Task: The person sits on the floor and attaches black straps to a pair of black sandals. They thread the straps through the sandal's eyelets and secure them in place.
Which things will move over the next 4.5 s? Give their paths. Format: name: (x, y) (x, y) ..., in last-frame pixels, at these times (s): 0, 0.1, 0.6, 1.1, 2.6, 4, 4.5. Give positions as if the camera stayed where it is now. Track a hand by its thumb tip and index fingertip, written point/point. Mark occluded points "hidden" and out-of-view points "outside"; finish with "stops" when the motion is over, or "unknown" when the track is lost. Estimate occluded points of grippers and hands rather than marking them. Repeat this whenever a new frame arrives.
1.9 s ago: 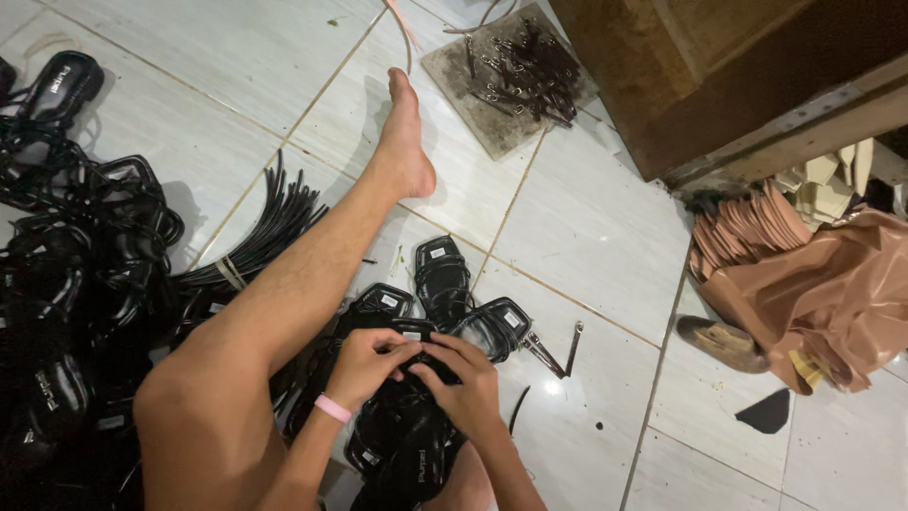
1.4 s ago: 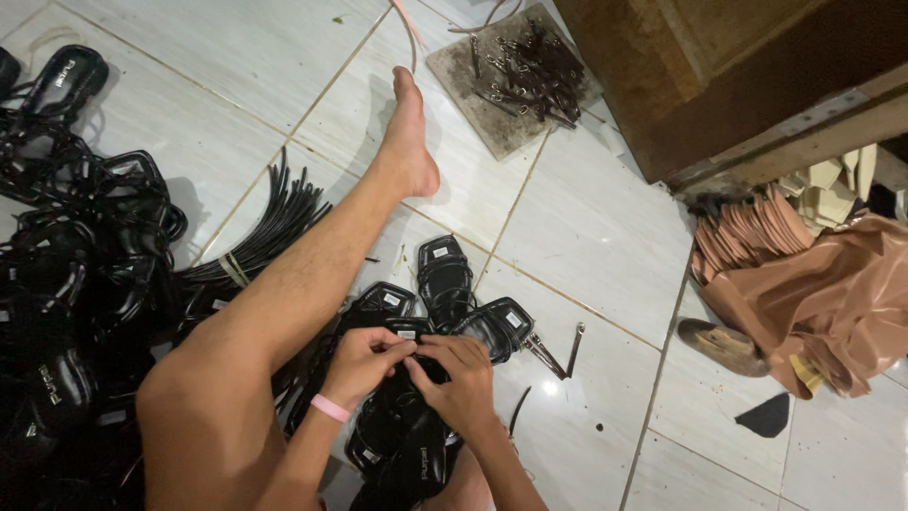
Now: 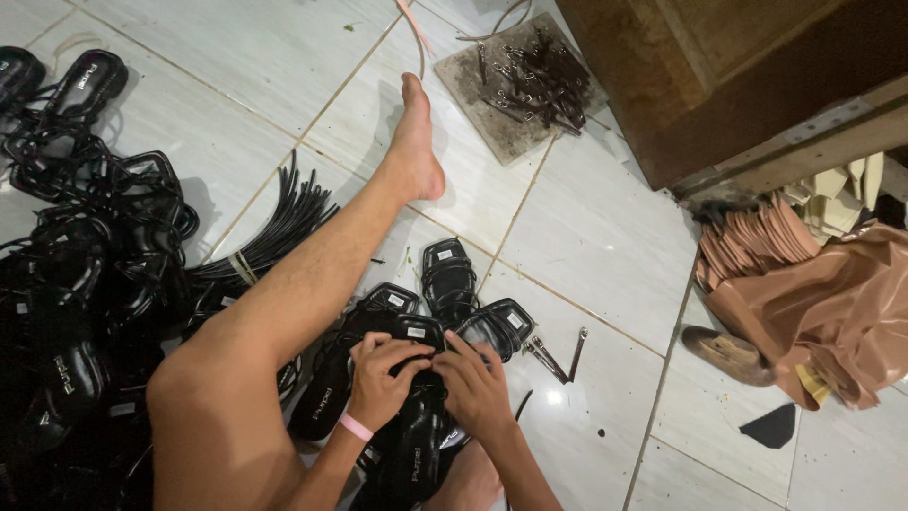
left hand: (427, 362)/(429, 350) (426, 363)/(428, 352) (428, 374)/(428, 344) (427, 362)/(429, 350) (415, 351)/(409, 353) (409, 374)/(412, 345) (420, 376)/(428, 345)
right hand: (454, 371)/(439, 368) (454, 375)/(438, 370) (438, 368)/(437, 354) (448, 363)/(438, 359) (417, 370)/(427, 362) (448, 365)/(439, 350) (446, 363)/(443, 355)

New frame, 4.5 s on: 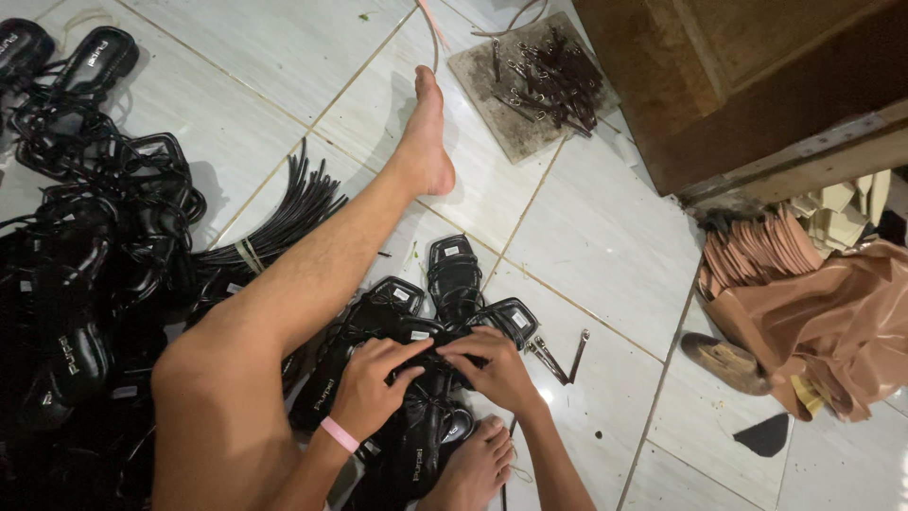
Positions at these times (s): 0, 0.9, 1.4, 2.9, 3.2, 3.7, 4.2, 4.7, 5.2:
left hand: (421, 370)/(430, 340) (428, 366)/(428, 349) (415, 369)/(422, 340) (415, 364)/(419, 349) (413, 363)/(416, 347) (401, 365)/(405, 326) (407, 348)/(404, 345) (404, 351)/(400, 348) (402, 342)/(397, 340)
right hand: (447, 358)/(444, 350) (448, 346)/(446, 333) (456, 359)/(453, 347) (440, 368)/(443, 353) (441, 367)/(443, 355) (435, 373)/(448, 351) (437, 369)/(426, 364) (421, 379)/(427, 367) (406, 361)/(411, 348)

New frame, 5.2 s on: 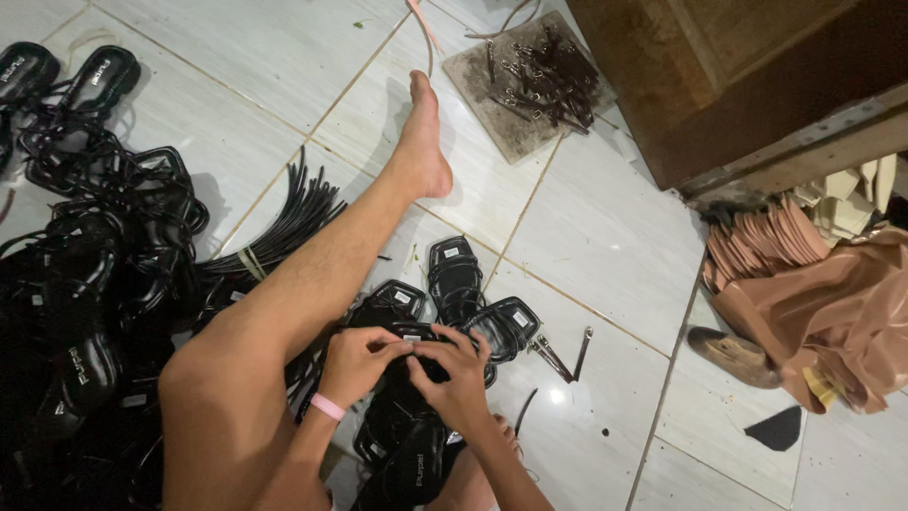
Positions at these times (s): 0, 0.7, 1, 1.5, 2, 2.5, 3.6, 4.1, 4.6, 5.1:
black strappy sandal: (406, 402) (406, 405) (406, 406) (419, 391) (434, 409) (439, 409) (438, 413) (438, 412) (363, 356) (355, 356)
black strappy sandal: (501, 329) (501, 329) (501, 329) (501, 329) (501, 329) (501, 329) (501, 329) (501, 329) (501, 329) (470, 348)
thin black strap: (522, 413) (522, 413) (522, 413) (522, 413) (522, 413) (522, 413) (522, 413) (522, 413) (522, 413) (563, 482)
left hand: (406, 345)/(401, 343) (414, 352)/(410, 348) (410, 354)/(408, 353) (365, 327)/(369, 329) (432, 377)/(438, 352) (452, 374)/(461, 353) (451, 375)/(454, 362) (417, 413)/(413, 358) (370, 366)/(363, 321) (452, 372)/(437, 316)
right hand: (411, 363)/(416, 350) (408, 372)/(419, 359) (411, 369)/(421, 363) (450, 382)/(454, 376) (452, 383)/(468, 372) (463, 381)/(464, 373) (464, 390)/(465, 380) (491, 408)/(487, 393) (533, 438)/(553, 426) (498, 498)/(508, 484)

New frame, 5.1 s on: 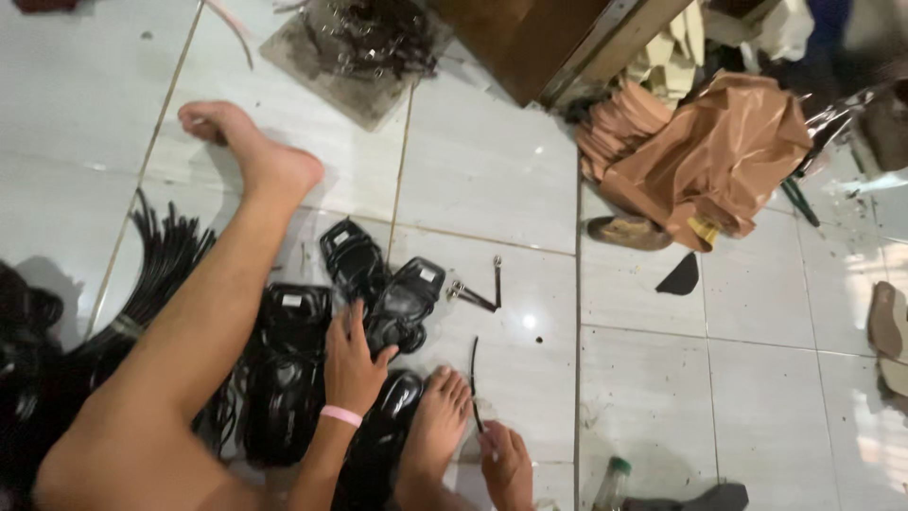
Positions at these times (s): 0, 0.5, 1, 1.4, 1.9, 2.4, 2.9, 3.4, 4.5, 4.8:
black strappy sandal: (390, 319) (373, 270) (386, 367) (382, 365) (383, 367) (383, 372) stops
thin black strap: (475, 405) (499, 388) (549, 364) (466, 298) (479, 306) (398, 294) (382, 341) (393, 393) (400, 406) (404, 402)
left hand: (394, 345)/(359, 301) (360, 305)/(360, 296) (373, 374)/(359, 358) (365, 357)/(356, 338) (370, 369)/(359, 352) (371, 391)/(382, 373) (384, 375)/(387, 367) (377, 370)/(375, 366) stops
right hand: (481, 431)/(485, 416) (437, 374)/(450, 365) (565, 362)/(549, 351) (466, 324)/(445, 312) (433, 308)/(423, 304) (393, 337)/(389, 316) (401, 341)/(392, 342) (401, 378)/(396, 373) (399, 382)/(397, 361) (403, 374)/(400, 352)

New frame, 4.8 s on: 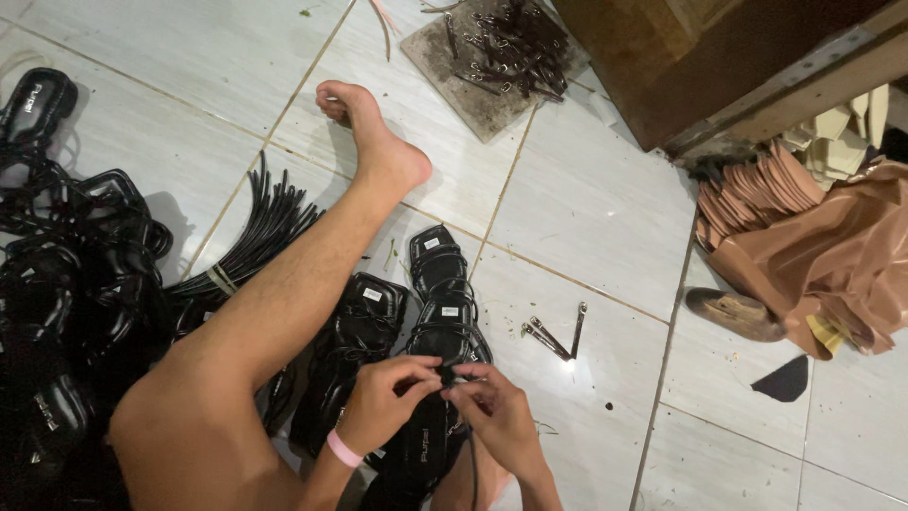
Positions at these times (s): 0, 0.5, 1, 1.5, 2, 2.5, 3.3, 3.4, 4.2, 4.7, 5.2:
thin black strap: (470, 440) (485, 434) (487, 440) (497, 459) (478, 442) (457, 415) (450, 416) (449, 415) (450, 405) (454, 393) (471, 400)
left hand: (433, 381)/(434, 376) (433, 397)/(438, 393) (433, 379)/(432, 375) (444, 382)/(442, 381) (445, 384)/(445, 385) (445, 383)/(443, 389) (446, 383)/(445, 388) (445, 381)/(443, 386) (449, 379)/(449, 383) (444, 384)/(441, 386) (448, 389)/(446, 392)
right hand: (453, 397)/(454, 373) (457, 383)/(456, 360) (454, 390)/(452, 365) (457, 409)/(457, 375) (481, 469)/(484, 456) (446, 431)/(461, 423) (428, 429)/(433, 436) (442, 429)/(429, 420) (460, 415)/(467, 408) (458, 393)/(457, 378) (505, 398)/(500, 400)

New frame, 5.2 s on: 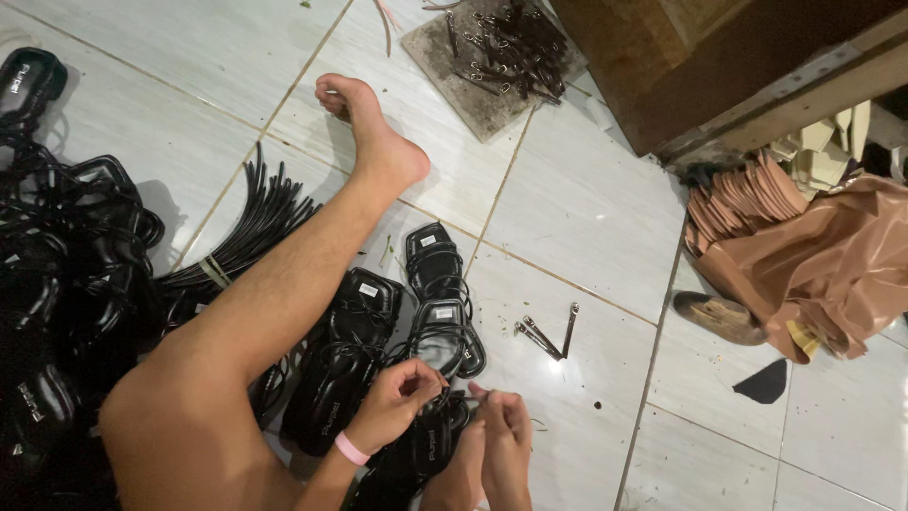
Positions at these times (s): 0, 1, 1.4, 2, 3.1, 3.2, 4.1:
thin black strap: (461, 397) (487, 414) (495, 439) (489, 421) (489, 409) (490, 411) (481, 430)
left hand: (439, 387)/(437, 389) (434, 378)/(439, 385) (436, 385)/(440, 389) (432, 403)/(442, 370) (430, 398)/(444, 374) (430, 401)/(445, 375) (432, 401)/(443, 381)
right hand: (495, 396)/(490, 398) (466, 404)/(457, 395) (483, 423)/(476, 412) (469, 414)/(459, 405) (467, 407)/(458, 401) (466, 407)/(457, 401) (458, 417)/(455, 406)

